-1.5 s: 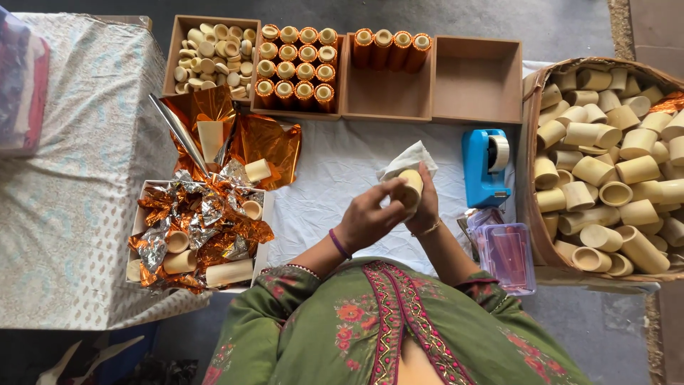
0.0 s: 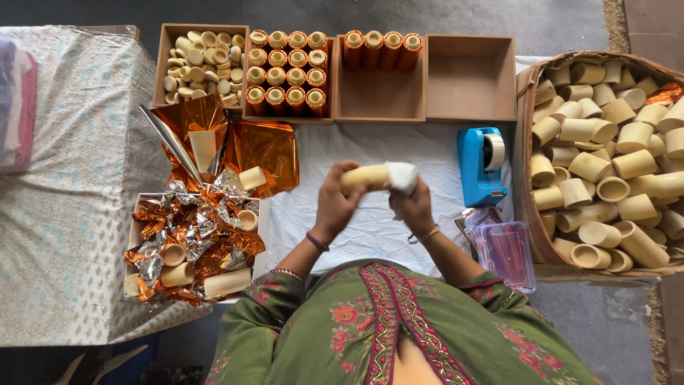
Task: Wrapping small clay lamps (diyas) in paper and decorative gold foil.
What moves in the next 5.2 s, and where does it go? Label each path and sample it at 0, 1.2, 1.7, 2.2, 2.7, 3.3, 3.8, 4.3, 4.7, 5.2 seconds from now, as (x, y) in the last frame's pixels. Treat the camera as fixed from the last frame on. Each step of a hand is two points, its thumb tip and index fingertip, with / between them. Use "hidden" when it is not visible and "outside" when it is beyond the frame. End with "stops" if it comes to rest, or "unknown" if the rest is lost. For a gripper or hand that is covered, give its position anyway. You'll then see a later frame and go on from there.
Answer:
cream hollow cylinder: (370, 178) (379, 173) (347, 192) (335, 210) (330, 212) (331, 214) (332, 212) (328, 203) (331, 202) (359, 175)
white wiping cloth: (402, 178) (409, 170) (369, 190) (383, 203) (383, 203) (383, 203) (383, 203) (360, 211) (340, 213) (406, 182)
left hand: (359, 176)/(355, 172) (379, 185)/(366, 166) (330, 177)/(332, 188) (322, 194)/(321, 208) (319, 196)/(316, 209) (319, 200)/(315, 210) (320, 198)/(315, 208) (315, 188)/(313, 201) (334, 190)/(329, 201) (353, 169)/(341, 159)
right hand: (386, 186)/(392, 174) (403, 180)/(400, 174) (370, 207)/(376, 185) (364, 102)/(376, 63) (364, 80)/(364, 35) (365, 80)/(366, 36) (364, 71)/(375, 35) (376, 221)/(368, 207) (347, 229)/(342, 198) (392, 201)/(397, 198)

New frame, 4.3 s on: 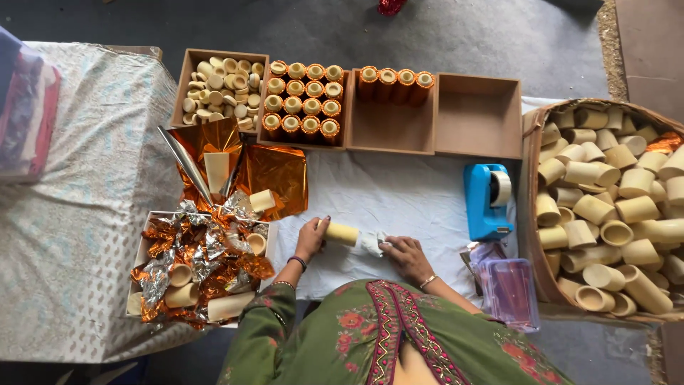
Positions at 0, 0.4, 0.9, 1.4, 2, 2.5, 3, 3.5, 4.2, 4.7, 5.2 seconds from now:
cream hollow cylinder: (341, 233) (346, 234) (378, 210) (389, 75) (394, 67) (389, 64) (360, 172) (350, 231) (369, 218) (373, 228) (380, 249)
white wiping cloth: (372, 243) (356, 245) (418, 215) (423, 242) (425, 246) (422, 245) (420, 241) (360, 243) (395, 222) (395, 214) (397, 220)
left hand: (329, 218)/(326, 231) (348, 222)/(342, 231) (372, 204)/(360, 194) (383, 81)/(390, 54) (394, 71)/(399, 46) (390, 69)/(391, 43) (349, 162)/(343, 155) (352, 224)/(353, 224) (377, 224)/(363, 209) (378, 237)/(365, 218) (378, 232)/(380, 220)
right hand: (388, 254)/(382, 239) (362, 261)/(359, 231) (405, 234)/(410, 231) (435, 259)/(432, 230) (434, 259)/(433, 232) (431, 259)/(431, 231) (438, 253)/(430, 228) (360, 251)/(360, 227) (396, 219)/(390, 214) (396, 214)/(390, 210) (396, 222)/(396, 218)

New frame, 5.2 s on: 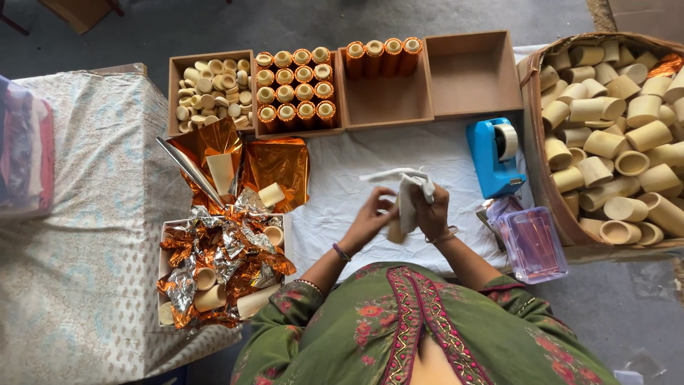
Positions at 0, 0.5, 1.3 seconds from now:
cream hollow cylinder: (398, 222) (371, 184) (381, 195)
white wiping cloth: (409, 192) (395, 186) (392, 178)
left hand: (393, 206)/(393, 195) (359, 176)/(361, 181) (375, 190)/(375, 192)
right hand: (410, 194)/(409, 190) (392, 220)/(385, 193) (378, 213)/(396, 165)

